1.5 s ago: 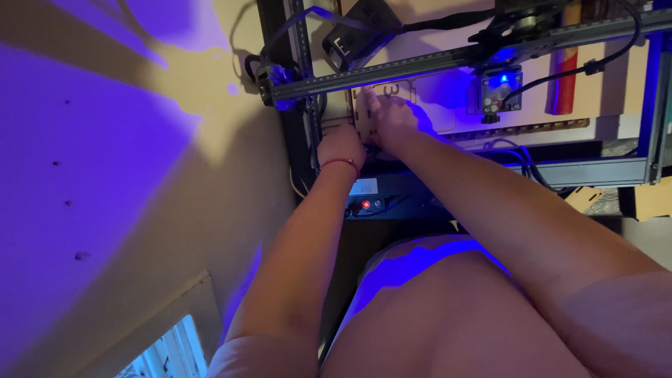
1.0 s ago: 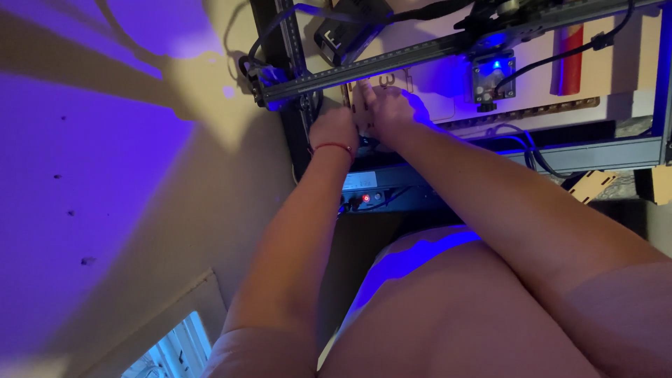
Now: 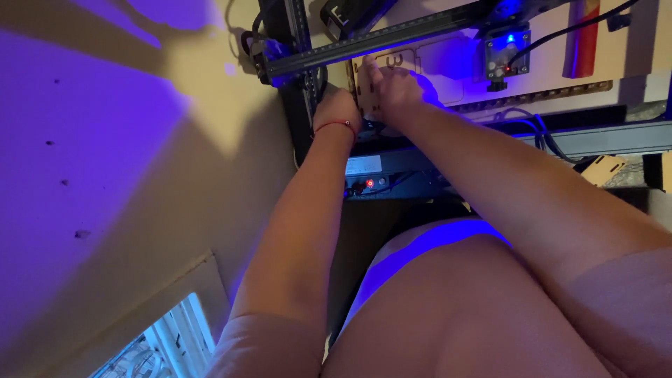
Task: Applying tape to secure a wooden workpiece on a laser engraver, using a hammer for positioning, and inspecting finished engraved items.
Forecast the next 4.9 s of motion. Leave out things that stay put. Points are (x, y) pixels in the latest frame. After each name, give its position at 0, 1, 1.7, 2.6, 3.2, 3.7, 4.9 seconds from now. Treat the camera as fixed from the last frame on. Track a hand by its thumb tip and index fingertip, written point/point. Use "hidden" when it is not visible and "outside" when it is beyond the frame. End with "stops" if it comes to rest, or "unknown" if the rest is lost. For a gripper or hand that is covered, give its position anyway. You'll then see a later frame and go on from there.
dark-handled cutting pliers: (368, 128) (368, 127) (367, 130) (367, 131) (367, 131) (364, 136) (403, 122)
left hand: (350, 105)/(354, 111) (359, 106)/(360, 108) (352, 114)/(352, 115) (349, 116)/(347, 112) (353, 116)/(348, 112) (352, 136)/(355, 132) (397, 146)/(418, 108)
right hand: (370, 117)/(367, 57) (368, 114)/(366, 57) (387, 123)/(388, 96) (526, 226)/(521, 196) (531, 231)/(525, 200) (538, 228)/(533, 199) (562, 239)/(561, 214)

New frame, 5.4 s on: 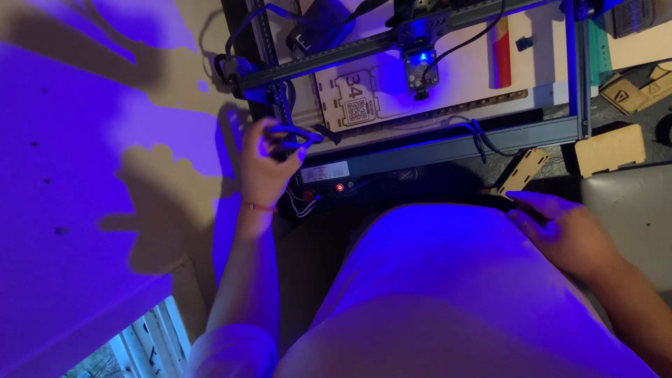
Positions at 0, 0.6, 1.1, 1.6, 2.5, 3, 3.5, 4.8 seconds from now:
dark-handled cutting pliers: (304, 136) (307, 153) (308, 153) (308, 153) (309, 153) (308, 153) (322, 137) (327, 139)
left hand: (302, 149)/(278, 122) (311, 170)/(286, 159) (312, 175)/(286, 162) (311, 175)/(285, 164) (310, 182)/(294, 161) (303, 183)/(285, 154) (310, 139)/(316, 146) (325, 141)/(319, 132)

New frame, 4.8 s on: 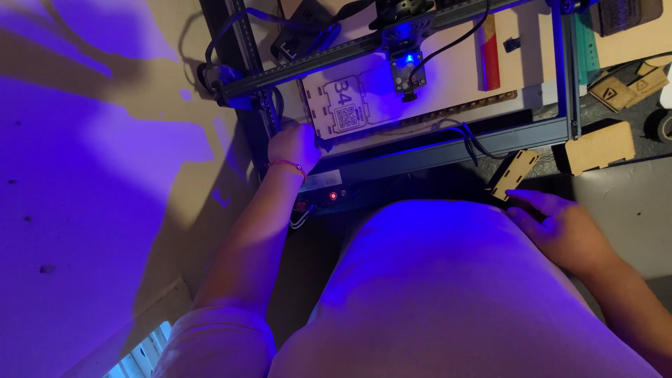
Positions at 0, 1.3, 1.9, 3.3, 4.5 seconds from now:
hammer with red-tipped wooden handle: (488, 31) (488, 31) (488, 31) outside (537, 47)
dark-handled cutting pliers: (318, 147) (326, 167) stops
left hand: (317, 149)/(310, 140) (340, 189)/(337, 190) (386, 214)/(348, 223) (344, 300)/(342, 298) (438, 199)/(427, 168)
right hand: (511, 211)/(509, 193) (549, 238)/(549, 223) (581, 249)/(580, 236) (478, 31)/(488, 24) (525, 95)/(533, 77)

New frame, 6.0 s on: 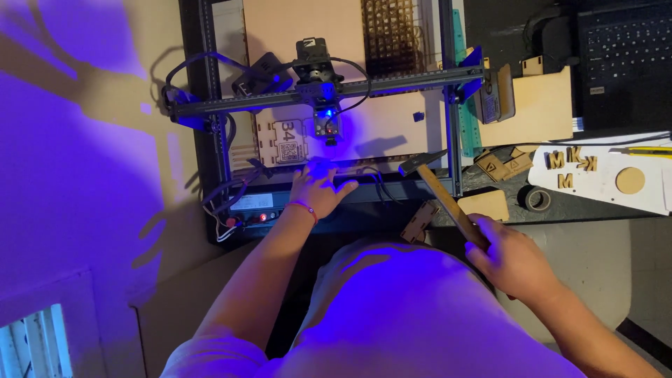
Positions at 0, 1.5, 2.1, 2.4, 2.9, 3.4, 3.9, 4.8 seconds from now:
hammer with red-tipped wooden handle: (446, 202) (440, 187) (441, 206) (441, 206) (439, 205) (439, 206) (437, 209) (432, 206)
flat black device with white letter marking: (260, 77) (260, 77) (265, 76) (269, 81) (275, 86) stops
left hand: (355, 182)/(335, 168) (285, 148)/(285, 123) (268, 100)/(249, 77) (264, 106)/(252, 67) (263, 106)/(265, 70) (262, 103)/(257, 68) (264, 101)/(260, 70) (260, 105)/(254, 66)
right hand: (472, 249)/(471, 223) (461, 237)/(464, 209) (461, 253)/(463, 224) (461, 254)/(464, 226) (459, 254)/(462, 225) (461, 257)/(463, 227) (460, 261)/(460, 233) (455, 258)/(457, 229)

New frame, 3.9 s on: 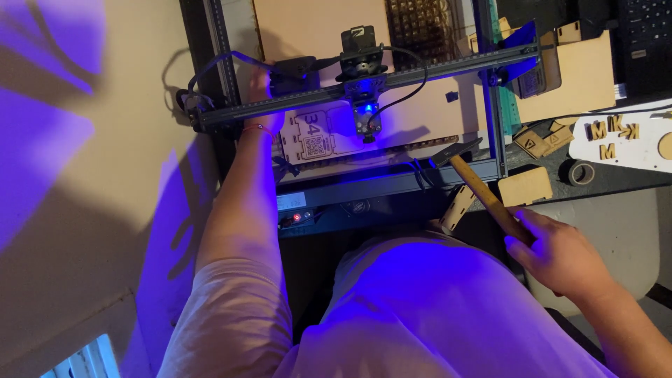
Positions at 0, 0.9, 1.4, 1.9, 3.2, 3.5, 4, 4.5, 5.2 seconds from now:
hammer with red-tipped wooden handle: (482, 192) (476, 190) (478, 179) (459, 135) (357, 198) (327, 186) (330, 176) (333, 180) (338, 176)
left hand: (282, 93)/(276, 61) (279, 98)/(270, 56) (277, 93)/(262, 62) (330, 168)/(328, 156) (310, 215)/(303, 196) (288, 204)/(271, 187) (292, 192)/(282, 196) stops
right hand: (515, 244)/(509, 215) (507, 242)/(504, 211) (507, 226)/(505, 199) (496, 164)/(495, 154) (399, 197)/(392, 183) (363, 185)/(350, 172) (360, 179)/(348, 165) (382, 179)/(378, 169) (398, 167)/(399, 157)

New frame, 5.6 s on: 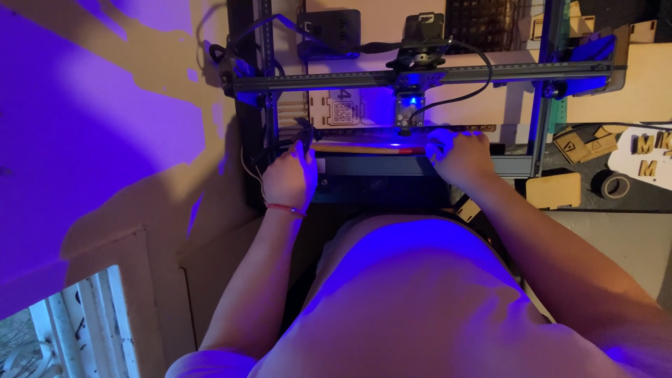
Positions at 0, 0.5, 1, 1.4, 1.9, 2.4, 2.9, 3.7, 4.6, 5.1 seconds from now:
left hand: (311, 152)/(302, 155) (312, 152)/(303, 159) (311, 151)/(304, 157) (312, 150)/(304, 155) (313, 150)/(305, 156) (314, 152)/(305, 156) (315, 154)/(307, 155) (314, 153)/(308, 156) (301, 144)/(308, 134) (311, 140)/(307, 134)
right hand: (430, 147)/(431, 141) (437, 145)/(441, 146) (439, 144)/(438, 142) (438, 143)/(437, 142) (437, 145)/(438, 143) (438, 144)/(439, 145) (438, 144)/(436, 143) (441, 141)/(440, 141) (449, 144)/(447, 129) (441, 151)/(441, 137)

